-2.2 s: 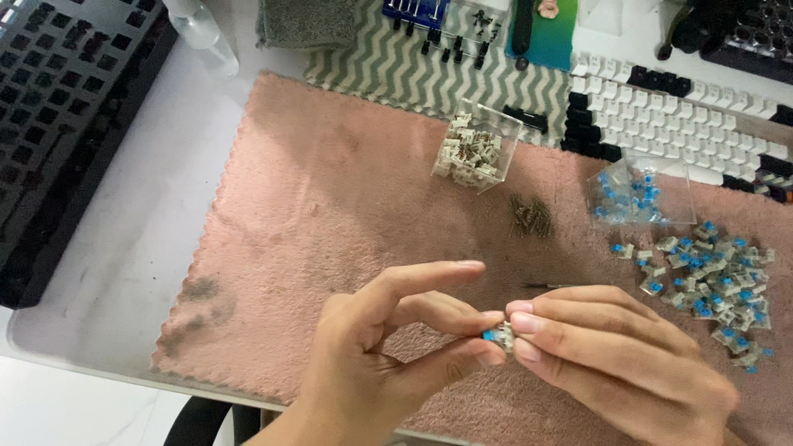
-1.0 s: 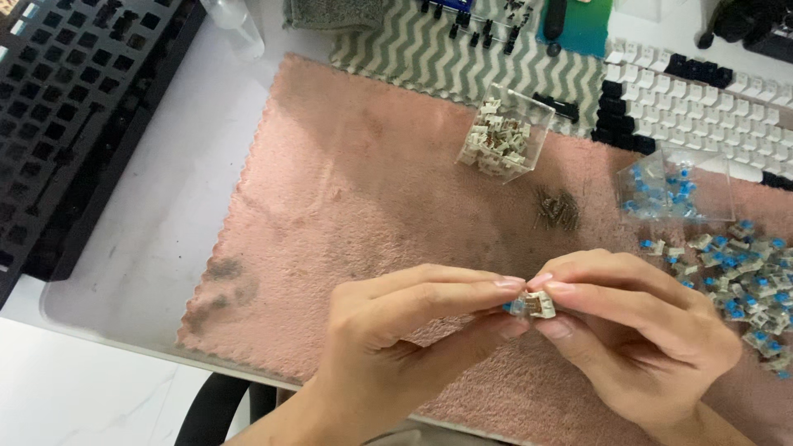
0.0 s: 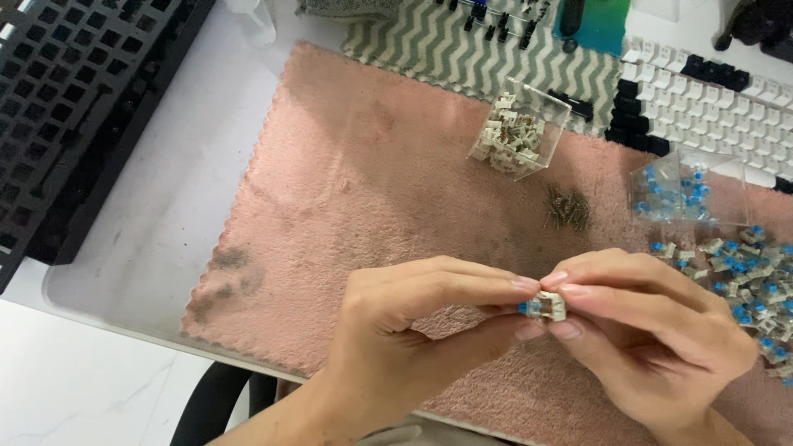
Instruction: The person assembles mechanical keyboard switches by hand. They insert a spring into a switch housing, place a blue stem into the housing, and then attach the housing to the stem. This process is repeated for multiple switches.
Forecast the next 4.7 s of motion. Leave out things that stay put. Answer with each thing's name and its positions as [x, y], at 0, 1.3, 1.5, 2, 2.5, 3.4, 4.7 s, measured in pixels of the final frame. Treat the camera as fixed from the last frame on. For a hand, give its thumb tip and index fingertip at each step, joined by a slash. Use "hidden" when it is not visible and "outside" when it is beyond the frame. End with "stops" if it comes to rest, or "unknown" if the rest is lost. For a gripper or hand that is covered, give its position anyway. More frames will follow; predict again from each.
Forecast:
clear switch top with blue stem: [530, 307] [512, 304] [512, 301] [511, 286] [512, 295] [519, 282] [535, 302]
white switch bottom housing: [551, 306] [528, 311] [528, 310] [527, 295] [525, 302] [526, 282] [544, 300]
left hand: [539, 332]/[536, 294] [518, 329]/[512, 303] [516, 325]/[521, 301] [509, 305]/[518, 286] [519, 313]/[524, 302] [518, 292]/[525, 271] [541, 321]/[543, 287]
right hand: [555, 318]/[568, 294] [547, 320]/[541, 295] [547, 314]/[538, 291] [536, 304]/[538, 282] [535, 308]/[533, 285] [553, 313]/[559, 260] [594, 317]/[538, 288]

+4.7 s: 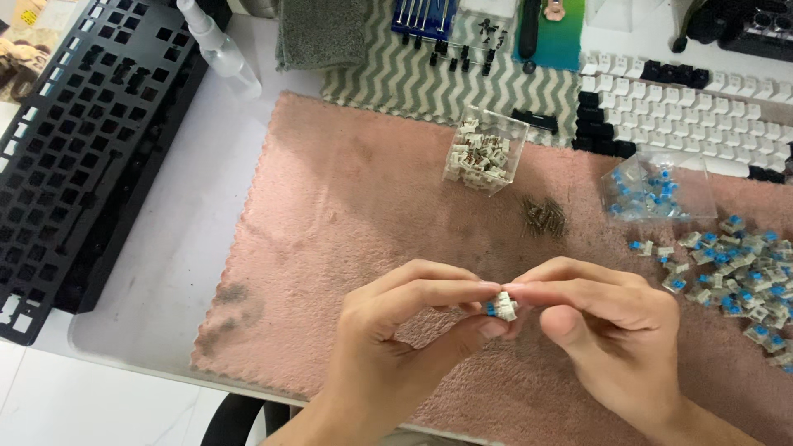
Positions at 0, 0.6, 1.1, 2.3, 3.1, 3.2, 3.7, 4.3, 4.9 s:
left hand: [502, 326]/[496, 294] [486, 312]/[501, 302] [482, 306]/[496, 311] [470, 290]/[473, 283] [478, 317]/[487, 313] [482, 318]/[490, 314] [483, 318]/[494, 314] [485, 326]/[495, 321] [483, 325]/[499, 321]
right hand: [551, 318]/[507, 295] [520, 318]/[514, 291] [520, 321]/[505, 300] outside [645, 177]/[651, 184] [660, 174]/[659, 191] [691, 177]/[682, 178] [683, 192]/[677, 194] [684, 189]/[670, 186]

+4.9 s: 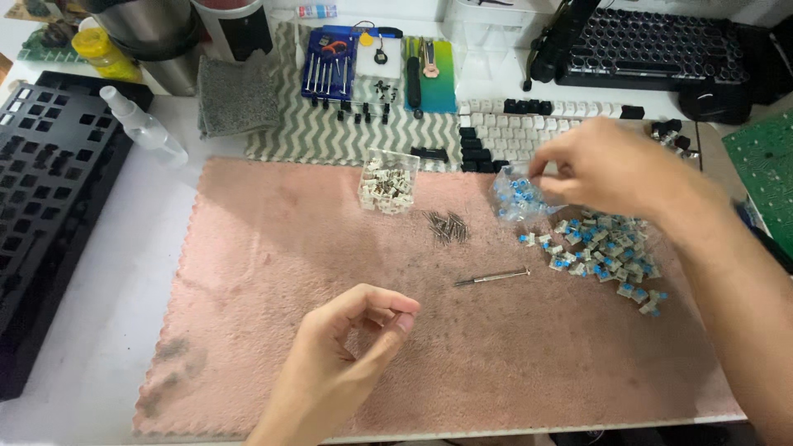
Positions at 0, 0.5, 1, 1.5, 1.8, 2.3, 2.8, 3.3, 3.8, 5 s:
clear switch top with blue stem: hidden hidden hidden hidden hidden [438, 269] [397, 272] [364, 266] [344, 269] [343, 270]
left hand: [404, 323]/[417, 316] [406, 326]/[418, 321] [410, 332]/[423, 329] [413, 334]/[425, 329] [420, 334]/[430, 327] [441, 286]/[442, 260] [383, 272]/[401, 262] [352, 269]/[367, 254] [340, 279]/[355, 256] [338, 279]/[354, 255]
right hand: [538, 191]/[531, 190] [542, 189]/[524, 191] [554, 201]/[527, 200] [541, 200]/[541, 201] [543, 192]/[533, 193] [451, 267]/[443, 266] [446, 268]/[429, 253] [433, 262]/[420, 246] [444, 198]/[429, 188] [464, 205]/[452, 185]

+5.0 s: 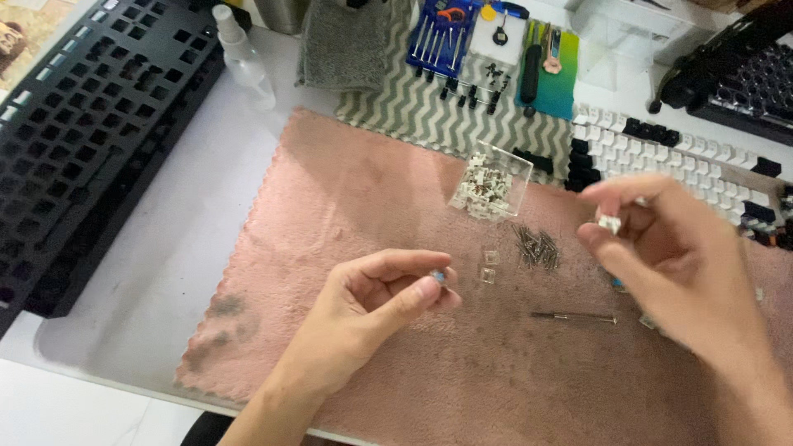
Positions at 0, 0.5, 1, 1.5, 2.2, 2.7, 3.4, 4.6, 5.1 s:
clear switch top with blue stem: [437, 278] [457, 285] [453, 287] [457, 293] [455, 295] [476, 335] [476, 325] stops
white switch bottom housing: [608, 223] [563, 263] [547, 269] hidden hidden hidden hidden hidden [523, 328]
small metal spring: hidden hidden hidden hidden hidden [497, 294] hidden [497, 326] [494, 326]
left hand: [433, 288]/[450, 262] [454, 297]/[463, 263] [449, 296]/[458, 263] [452, 305]/[460, 270] [450, 307]/[459, 270] [474, 345]/[492, 292] [472, 333]/[483, 311] [485, 350]/[481, 297] [482, 351]/[476, 301]
right hand: [588, 237]/[582, 210] [558, 275]/[547, 251] [537, 272]/[522, 248] [532, 268]/[526, 258] [535, 268]/[539, 260] [512, 309]/[512, 294] [541, 300]/[532, 280] [516, 330]/[507, 317] [504, 343]/[514, 304]

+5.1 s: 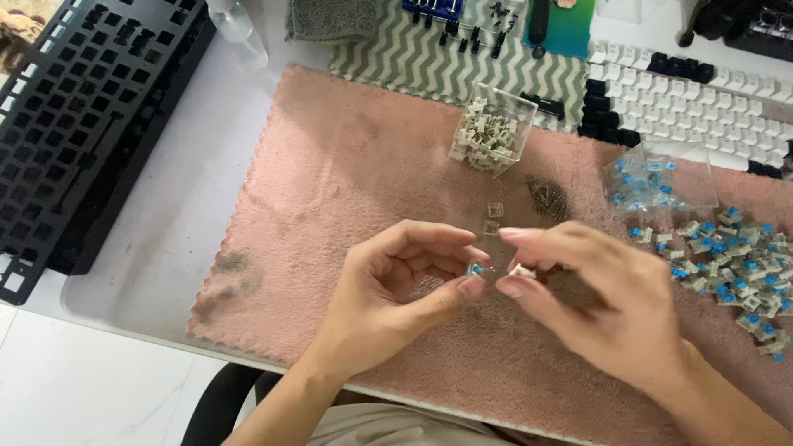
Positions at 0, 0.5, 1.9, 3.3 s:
white switch bottom housing: [522, 273] [537, 237] [515, 254] [500, 273]
left hand: [475, 294]/[470, 245] [461, 278]/[464, 251] [469, 285]/[469, 235] [469, 301]/[467, 243]
right hand: [503, 290]/[511, 247] [554, 256]/[527, 219] [520, 276]/[529, 247] [503, 291]/[507, 261]

